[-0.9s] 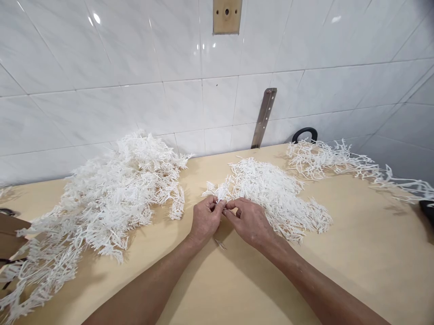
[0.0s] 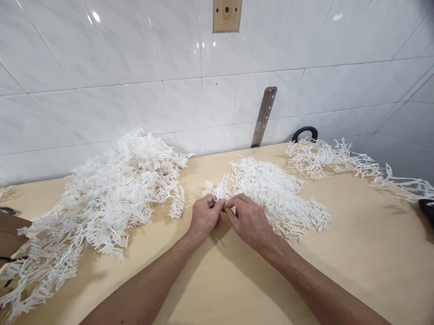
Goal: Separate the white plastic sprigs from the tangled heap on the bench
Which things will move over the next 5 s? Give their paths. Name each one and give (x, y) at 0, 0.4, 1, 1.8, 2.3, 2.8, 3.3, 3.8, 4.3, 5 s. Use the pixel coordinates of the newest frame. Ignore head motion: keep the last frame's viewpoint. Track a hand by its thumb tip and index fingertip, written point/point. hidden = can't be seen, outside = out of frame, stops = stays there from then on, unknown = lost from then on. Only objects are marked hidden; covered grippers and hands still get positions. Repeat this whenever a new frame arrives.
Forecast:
white plastic branch with sprigs: (218, 192) (219, 193) (212, 188) (209, 186) (209, 185) (209, 187) (211, 192) (220, 201) (218, 210) (220, 205)
left hand: (227, 199)/(221, 210) (227, 200)/(222, 211) (218, 191)/(212, 200) (211, 187)/(207, 193) (211, 188)/(204, 194) (210, 188)/(206, 194) (209, 189)/(206, 193) (208, 191)/(210, 193) (209, 186)/(205, 201) (201, 179)/(208, 196)
right hand: (229, 207)/(228, 212) (228, 207)/(228, 212) (220, 222)/(220, 228) (221, 224)/(217, 227) (228, 216)/(225, 220) (213, 222)/(214, 217) (223, 241)/(228, 243) (245, 198)/(244, 204) (226, 209)/(224, 209) (231, 198)/(229, 200)

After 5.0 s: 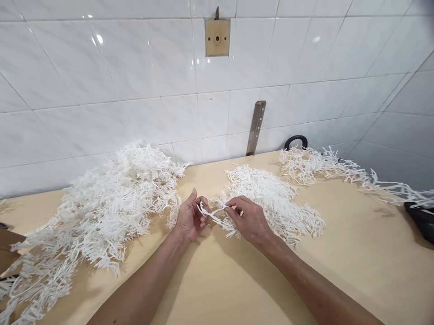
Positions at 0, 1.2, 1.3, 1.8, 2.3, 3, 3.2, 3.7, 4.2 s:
white plastic branch with sprigs: (218, 214) (226, 223) (226, 217) (219, 216) (212, 210) (215, 214) stops
left hand: (198, 189)/(205, 205) (229, 212)/(231, 210) (231, 213)/(232, 209) (230, 205)/(225, 212) (219, 198)/(216, 205) (227, 202)/(222, 213) (225, 202)/(219, 213) (230, 205)/(221, 218) (225, 202)/(222, 214)
right hand: (228, 207)/(226, 208) (231, 206)/(228, 199) (233, 205)/(232, 204) (231, 206)/(220, 200) (249, 187)/(247, 185) (233, 207)/(229, 204) (236, 205)/(233, 206) (231, 207)/(231, 211) (233, 202)/(234, 209)

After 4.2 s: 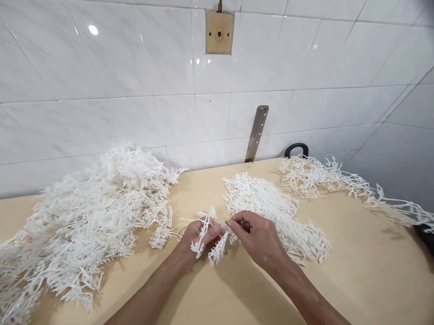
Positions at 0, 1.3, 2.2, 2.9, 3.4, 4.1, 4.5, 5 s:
white plastic branch with sprigs: (211, 237) (205, 229) (211, 234) (207, 232) (207, 234) (208, 236) (209, 235) (213, 241)
left hand: (223, 224)/(218, 236) (222, 219)/(211, 234) (223, 225)/(215, 229) (222, 230)/(219, 225) (217, 221)/(213, 237) (222, 231)/(217, 240) (225, 232)/(216, 241) (230, 240)/(221, 246)
right hand: (231, 221)/(232, 228) (238, 216)/(238, 222) (223, 227)/(222, 234) (226, 230)/(228, 236) (226, 227)/(230, 235) (230, 229)/(231, 235) (229, 231)/(230, 238) (231, 231)/(235, 240)

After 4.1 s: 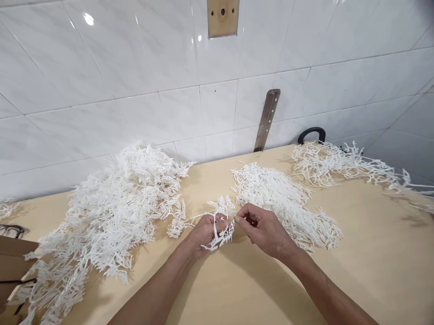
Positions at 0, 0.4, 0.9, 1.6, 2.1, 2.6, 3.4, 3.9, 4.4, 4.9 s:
left hand: (232, 221)/(227, 230) (234, 222)/(227, 230) (240, 229)/(231, 234) (239, 223)/(227, 234) (237, 223)/(226, 232) (238, 224)/(229, 237) (238, 224)/(230, 236) (239, 224)/(229, 237) (236, 223)/(232, 234) (240, 224)/(233, 235)
right hand: (239, 219)/(240, 225) (239, 221)/(240, 227) (240, 221)/(244, 229) (241, 222)/(239, 230) (244, 224)/(241, 230) (265, 199)/(268, 203) (238, 222)/(235, 228) (242, 223)/(238, 228) (259, 204)/(259, 204) (240, 222)/(235, 226)

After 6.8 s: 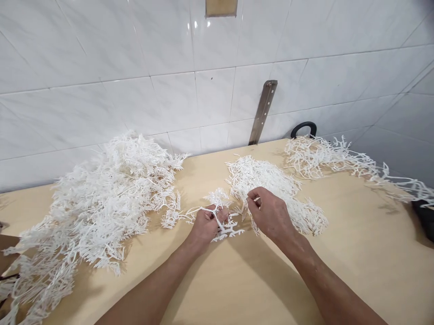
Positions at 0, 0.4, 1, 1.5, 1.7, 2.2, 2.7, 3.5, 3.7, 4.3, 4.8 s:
right hand: (251, 199)/(249, 200) (232, 213)/(226, 213) (236, 217)/(231, 219) (235, 217)/(233, 221) (232, 221)/(234, 224) (251, 194)/(252, 196) (231, 214)/(226, 214) (233, 220)/(228, 222) (234, 218)/(230, 222) stops

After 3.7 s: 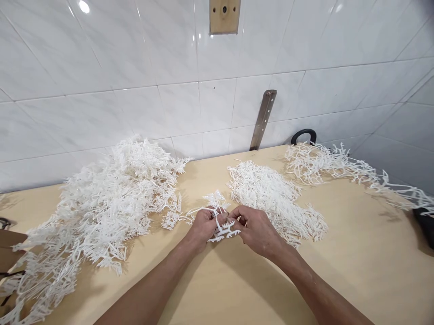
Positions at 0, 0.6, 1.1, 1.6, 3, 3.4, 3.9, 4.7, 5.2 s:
right hand: (235, 221)/(231, 225) (236, 218)/(232, 221) (236, 220)/(231, 222) (243, 231)/(236, 229) (231, 216)/(233, 225) (229, 220)/(231, 223) (230, 221)/(231, 224) (239, 225)/(232, 227) (236, 228)/(230, 224)

